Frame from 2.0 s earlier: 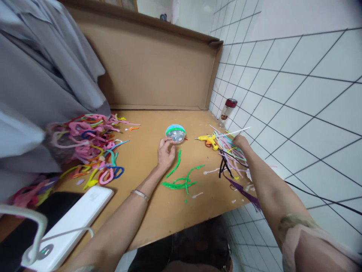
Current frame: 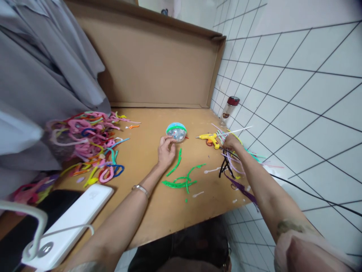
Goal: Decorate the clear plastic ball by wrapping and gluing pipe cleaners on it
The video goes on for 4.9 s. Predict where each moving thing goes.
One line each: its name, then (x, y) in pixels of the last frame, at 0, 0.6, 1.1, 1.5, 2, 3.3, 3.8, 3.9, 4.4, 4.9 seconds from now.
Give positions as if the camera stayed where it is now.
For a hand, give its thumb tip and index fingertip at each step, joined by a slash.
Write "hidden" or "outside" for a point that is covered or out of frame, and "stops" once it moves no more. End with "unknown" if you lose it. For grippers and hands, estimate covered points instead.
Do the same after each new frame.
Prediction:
pale peach pipe cleaner: hidden (233, 140) (232, 116) (177, 150) (170, 147) (171, 147) (174, 152) (173, 152) (182, 142) (177, 145)
short green pipe cleaner: (178, 163) (178, 163) (178, 163) (178, 163) (178, 163) (178, 163) (178, 163) (178, 163) (165, 168) (180, 169)
left hand: (173, 145)/(176, 143) (173, 145)/(176, 143) (174, 144)/(176, 143) (166, 135)/(168, 137) (163, 133)/(165, 135) (170, 135)/(173, 138) (177, 139)/(176, 148) (178, 140)/(177, 148) (179, 151)/(177, 153) (164, 132)/(172, 139)
right hand: (223, 148)/(222, 145) (236, 133)/(236, 133) (236, 112)/(237, 110) (175, 144)/(178, 145) (168, 142)/(172, 142) (175, 135)/(175, 134) (174, 139)/(173, 139) (174, 139)/(174, 140) (188, 129)/(190, 131) (184, 132)/(186, 134)

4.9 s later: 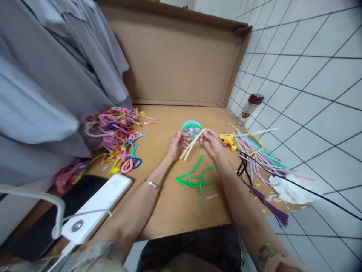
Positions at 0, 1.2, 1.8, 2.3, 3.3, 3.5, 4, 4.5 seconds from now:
pale peach pipe cleaner: (192, 144) (186, 150) (187, 151) (193, 151) (183, 129) (186, 129) (185, 127) (182, 139)
left hand: (181, 130)/(187, 137) (196, 141)/(193, 144) (196, 142)/(194, 143) (199, 149)/(196, 151) (189, 135)/(186, 137) (188, 134)/(186, 136) (187, 133)/(185, 136) (178, 128)/(176, 133)
right hand: (201, 131)/(202, 133) (192, 135)/(196, 140) (194, 136)/(196, 140) (200, 134)/(202, 139) (185, 143)/(187, 145) (185, 144)/(188, 147) (185, 143)/(186, 147) (194, 151)/(194, 155)

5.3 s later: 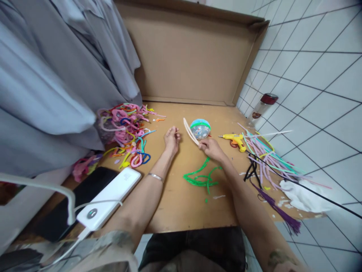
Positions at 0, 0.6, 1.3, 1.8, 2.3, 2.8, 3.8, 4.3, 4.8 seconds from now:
pale peach pipe cleaner: (190, 132) (191, 129) (189, 130) (187, 139) (193, 141) (203, 139) (201, 145) (203, 148) (203, 149)
left hand: (177, 123)/(175, 129) (196, 134)/(195, 135) (194, 131)/(191, 134) (189, 127)/(187, 132) (197, 131)/(198, 137) (205, 139)/(207, 143) (207, 134)/(206, 140) (211, 134)/(208, 141) (211, 133)/(209, 142)
right hand: (201, 146)/(201, 151) (196, 145)/(197, 148) (195, 145)/(196, 147) (193, 154)/(195, 157) (204, 135)/(204, 136) (208, 137)/(207, 138) (206, 132)/(206, 134) stops

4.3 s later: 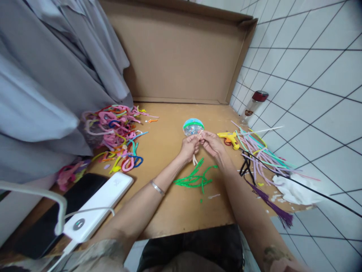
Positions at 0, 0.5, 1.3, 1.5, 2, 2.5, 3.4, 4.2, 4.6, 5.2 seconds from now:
pale peach pipe cleaner: (196, 147) (196, 149) (197, 149) (193, 144) (176, 135) (176, 137) (175, 137) (177, 136) (191, 139) (195, 136)
left hand: (203, 133)/(201, 140) (204, 132)/(202, 141) (206, 133)/(203, 143) (195, 126)/(195, 135) (170, 123)/(172, 127) (168, 122)/(171, 125) (160, 115)/(166, 120) (158, 122)/(160, 123) (190, 129)/(190, 134) (196, 133)/(195, 137)
right hand: (199, 133)/(200, 134) (198, 131)/(201, 133) (200, 127)/(204, 134) (197, 128)/(197, 134) (183, 149)/(182, 153) (182, 148)/(183, 152) (184, 137)/(186, 148) (188, 141)/(196, 144) (197, 141)/(205, 143) (196, 133)/(198, 135)

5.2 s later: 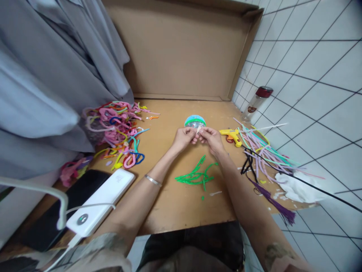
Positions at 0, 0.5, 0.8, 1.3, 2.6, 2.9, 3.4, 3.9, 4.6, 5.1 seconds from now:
pale peach pipe cleaner: (197, 133) (198, 133) (198, 133) (199, 134) (206, 139) (211, 137) (206, 135) (203, 134) (203, 134) (196, 136)
left hand: (198, 130)/(197, 134) (198, 131)/(198, 135) (198, 132)/(199, 135) (198, 133)/(199, 138) (205, 144)/(201, 144) (205, 148)/(202, 146) (197, 143)/(195, 144) (192, 141)/(188, 143) (191, 142)/(190, 142) (191, 139)/(191, 137)
right hand: (198, 130)/(200, 132) (198, 131)/(200, 132) (199, 130)/(202, 132) (199, 130)/(203, 131) (216, 124)/(218, 127) (223, 121)/(223, 126) (219, 123)/(220, 126) (216, 123)/(219, 127) (218, 123)/(220, 126) (209, 123)/(210, 127)

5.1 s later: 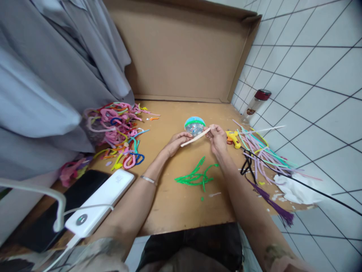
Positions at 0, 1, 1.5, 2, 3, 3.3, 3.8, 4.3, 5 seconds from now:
pale peach pipe cleaner: (196, 138) (192, 142) (191, 144) (191, 145) (191, 149) stops
yellow hot glue gun: (232, 136) (232, 136) (232, 136) (232, 136) (232, 136) (230, 135) (230, 135) (232, 126) (216, 128)
left hand: (190, 140)/(191, 139) (198, 135)/(195, 138) stops
right hand: (209, 125)/(210, 129) (198, 133)/(197, 134) (198, 133)/(198, 135) (198, 134)/(199, 135) (198, 133)/(199, 135) (223, 133)/(225, 131) (226, 139)/(237, 138) (227, 131)/(236, 129) (217, 134)/(221, 131)

